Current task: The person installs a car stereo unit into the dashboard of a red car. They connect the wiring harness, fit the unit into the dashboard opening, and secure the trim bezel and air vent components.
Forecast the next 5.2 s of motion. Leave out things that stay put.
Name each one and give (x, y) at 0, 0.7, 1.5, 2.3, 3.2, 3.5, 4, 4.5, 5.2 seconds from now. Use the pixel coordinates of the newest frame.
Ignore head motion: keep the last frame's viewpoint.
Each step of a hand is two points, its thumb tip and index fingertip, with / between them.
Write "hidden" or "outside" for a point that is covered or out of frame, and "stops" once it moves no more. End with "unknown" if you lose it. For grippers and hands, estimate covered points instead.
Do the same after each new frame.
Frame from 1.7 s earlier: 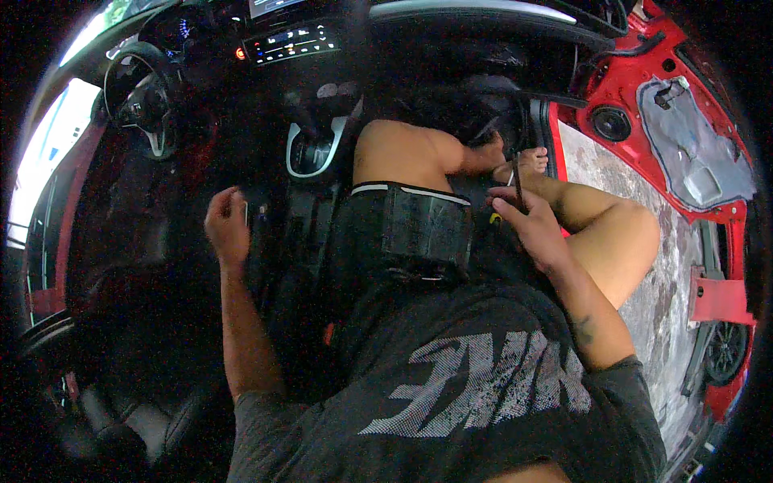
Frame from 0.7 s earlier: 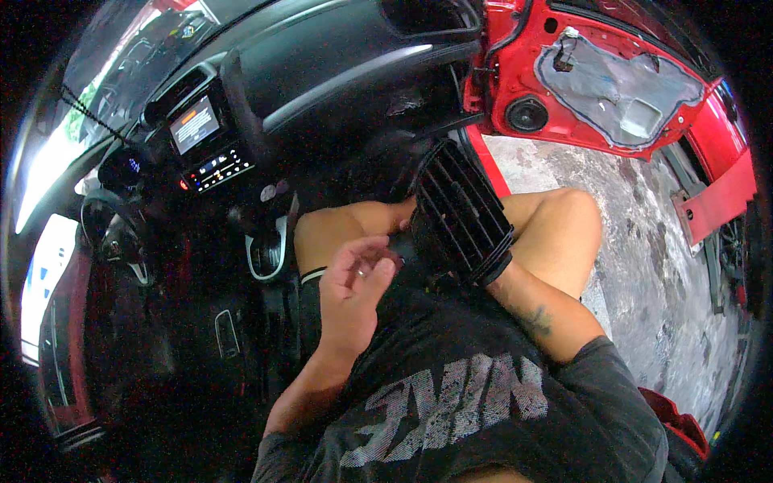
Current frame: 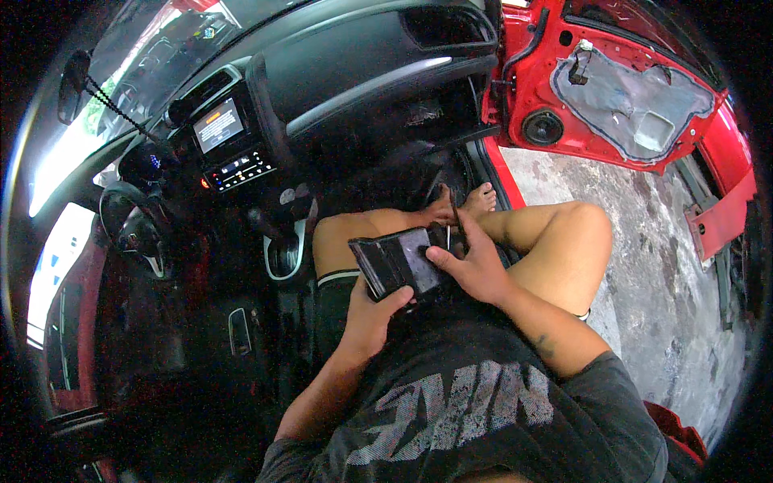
black air vent assembly: (401, 262) (370, 162) hidden hidden hidden hidden hidden hidden hidden
metal trim pry tool: (459, 227) (517, 131) (477, 103) (455, 105) (457, 94) (459, 91) (446, 96) (453, 94) (464, 92)
long silver trim strip: (366, 88) (366, 88) (366, 88) (366, 88) (382, 96) (383, 94) (382, 95) (385, 95) (382, 89)
black dashboard panel with vent opening: (360, 56) (360, 56) (360, 56) (368, 61) (376, 59) stops
left hand: (409, 290)/(392, 258) (357, 172)/(345, 139) (377, 141)/(358, 142) (343, 116)/(352, 118) (350, 110)/(357, 111) (351, 107)/(359, 110) (353, 114)/(360, 108) (354, 115)/(359, 104) (370, 102)/(377, 95)
right hand: (435, 245)/(445, 210) (502, 151)/(503, 135) (464, 101)/(453, 111) (463, 92)/(446, 91) (432, 78)/(445, 79) (433, 74)/(448, 75) (442, 75)/(448, 76) (447, 83)/(446, 75) (451, 79)/(456, 75)

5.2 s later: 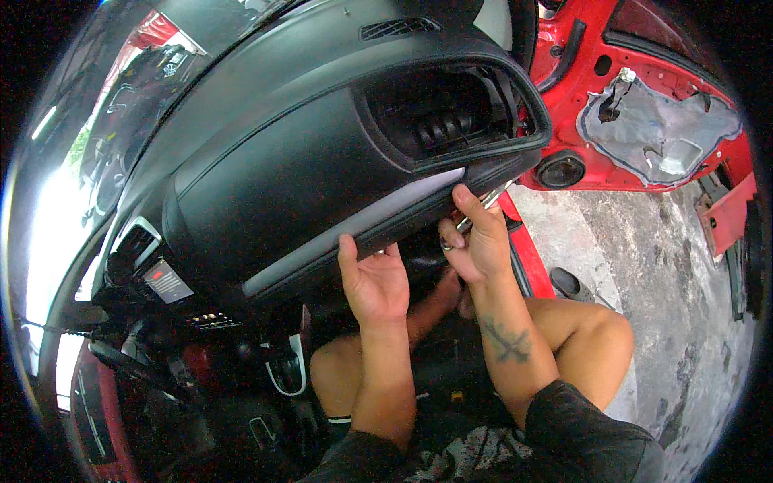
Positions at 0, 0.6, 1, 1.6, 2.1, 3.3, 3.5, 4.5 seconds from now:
metal trim pry tool: (478, 210) (471, 216) (478, 227) (506, 207) (505, 193) (538, 163) hidden hidden
black dashboard panel with vent opening: (332, 169) (334, 167) (336, 171) (321, 175) (358, 154) (407, 150) (407, 169) (503, 202)
left hand: (339, 238)/(349, 219) (358, 230)/(364, 213) (360, 230)/(367, 212) (350, 64)/(319, 67) (375, 77)/(369, 43) (325, 123)/(336, 63) (333, 123)/(320, 76) (301, 141)/(283, 125)
right hand: (458, 190)/(464, 174) (460, 187)/(463, 188) (478, 175)/(479, 176) (491, 162)/(496, 169) (480, 166)/(487, 174) (517, 199)/(499, 183) (533, 201)/(506, 188) (559, 253)/(536, 192)

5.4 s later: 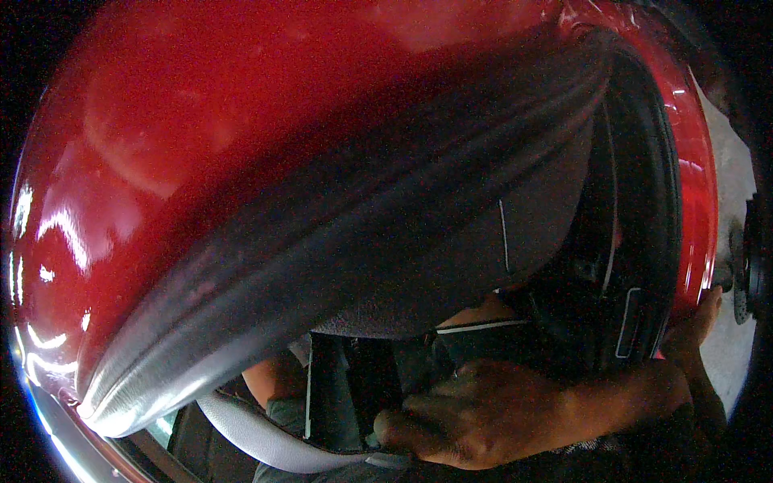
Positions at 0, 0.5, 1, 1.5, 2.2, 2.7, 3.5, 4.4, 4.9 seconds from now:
metal trim pry tool: hidden hidden hidden hidden (437, 307) (449, 310) (511, 293) (449, 288) (416, 284)
black dashboard panel with vent opening: (308, 417) (313, 309) (339, 210) (334, 205) (335, 210) (320, 208) stops
left hand: (261, 233)/(249, 183) (239, 225)/(221, 169) (255, 219)/(218, 158) (249, 201)/(209, 136) (256, 195)/(203, 154) (380, 323)/(358, 341) (377, 318)/(369, 322) (379, 329)/(371, 323) (382, 337)/(380, 331)
right hand: (423, 446)/(378, 421) (391, 311)/(375, 254) (383, 298)/(381, 255) (370, 296)/(380, 274) (393, 286)/(399, 272) (418, 291)/(425, 294) (484, 277)/(503, 269) (454, 300)/(442, 276) (437, 312)/(422, 279)

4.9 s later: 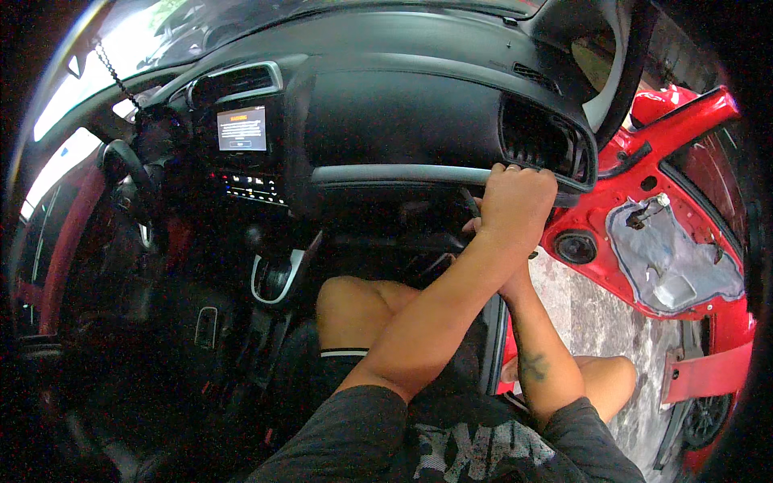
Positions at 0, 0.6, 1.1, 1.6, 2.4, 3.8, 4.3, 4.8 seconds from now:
long silver trim strip: (429, 174) (426, 175) (428, 174) (426, 173) (424, 175) (442, 180) (438, 195) (459, 249)
left hand: (535, 193)/(536, 189) (533, 195)/(532, 193) (533, 193)/(533, 190) (512, 193)/(517, 167) (512, 196)/(521, 180) (433, 187)/(422, 176) (423, 190)/(416, 186) (437, 247)/(431, 242)
right hand: (466, 244)/(473, 212) (462, 246)/(467, 221) (473, 225)/(475, 201) (470, 225)/(469, 205) (483, 205)/(480, 192) (377, 206)/(388, 194) (368, 210)/(383, 203) (377, 248)/(389, 242)

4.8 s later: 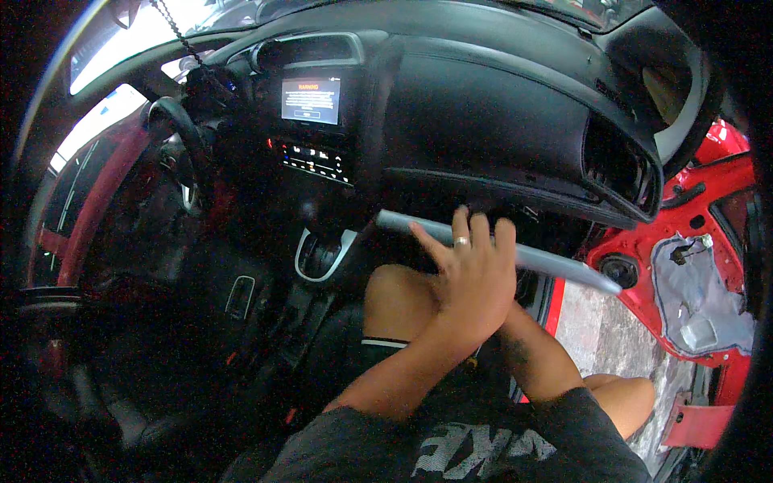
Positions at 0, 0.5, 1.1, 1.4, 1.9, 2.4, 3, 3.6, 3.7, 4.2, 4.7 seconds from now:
metal trim pry tool: hidden (522, 277) (523, 268) (509, 263) (635, 268) (631, 250) (620, 230) (621, 226) (624, 226) (620, 226) (633, 226)
long silver trim strip: (513, 254) (411, 312) (237, 301) (233, 301) (264, 317) stops
left hand: (494, 250)/(489, 244) (420, 299)/(415, 286) (248, 301)/(235, 287) (240, 318)/(227, 300) (238, 264)/(224, 248) (382, 174)/(370, 139) (536, 98)/(520, 56) (557, 96)/(528, 56) (564, 102)/(533, 59) (560, 112)/(534, 62) (562, 116)/(574, 84)
right hand: (429, 242)/(440, 237) (521, 268)/(491, 282) (509, 266)/(500, 255) (497, 266)/(490, 259) (625, 235)/(625, 233) (626, 234)/(618, 225) (608, 214)/(598, 231) (615, 209)/(606, 206) (615, 208)/(604, 207) (608, 211)/(599, 212) (629, 208)/(620, 201)

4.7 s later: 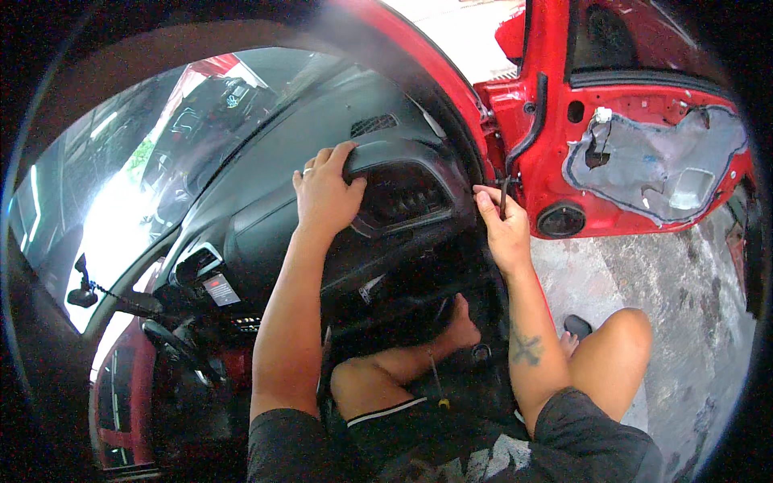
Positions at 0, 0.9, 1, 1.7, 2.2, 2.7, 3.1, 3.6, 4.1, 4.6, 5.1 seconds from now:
black air vent assembly: hidden (377, 289) (377, 289) (375, 304) (374, 312) (383, 333) (387, 335) (403, 325) (402, 333) (387, 381) (397, 379)
metal trim pry tool: (504, 202) (571, 181) (571, 181) (399, 157) (344, 95) (394, 147) (473, 246) (512, 265) (520, 250) (535, 243) (571, 215)
small metal screw: hidden hidden hidden (306, 133) (356, 186) (408, 243) (443, 285) (482, 292) (475, 280) (484, 265) (532, 216)
left hand: (359, 182)/(350, 147) (312, 287)/(310, 281) (333, 311)/(332, 307) (358, 281)/(362, 281) (348, 309)/(354, 302) (350, 349)/(361, 333) (367, 364)/(349, 342) (395, 363)/(344, 332) (391, 373)/(335, 341) (363, 344)/(422, 343) (365, 384)/(369, 370)
right hand: (479, 195)/(476, 191) (547, 169)/(542, 169) (546, 169)/(542, 169) (381, 153)/(378, 144) (354, 97)/(358, 89) (296, 131)/(302, 115) (445, 288)/(455, 277) (483, 298)/(492, 291) (481, 281)/(481, 270) (491, 272)/(488, 259) (531, 229)/(528, 220)

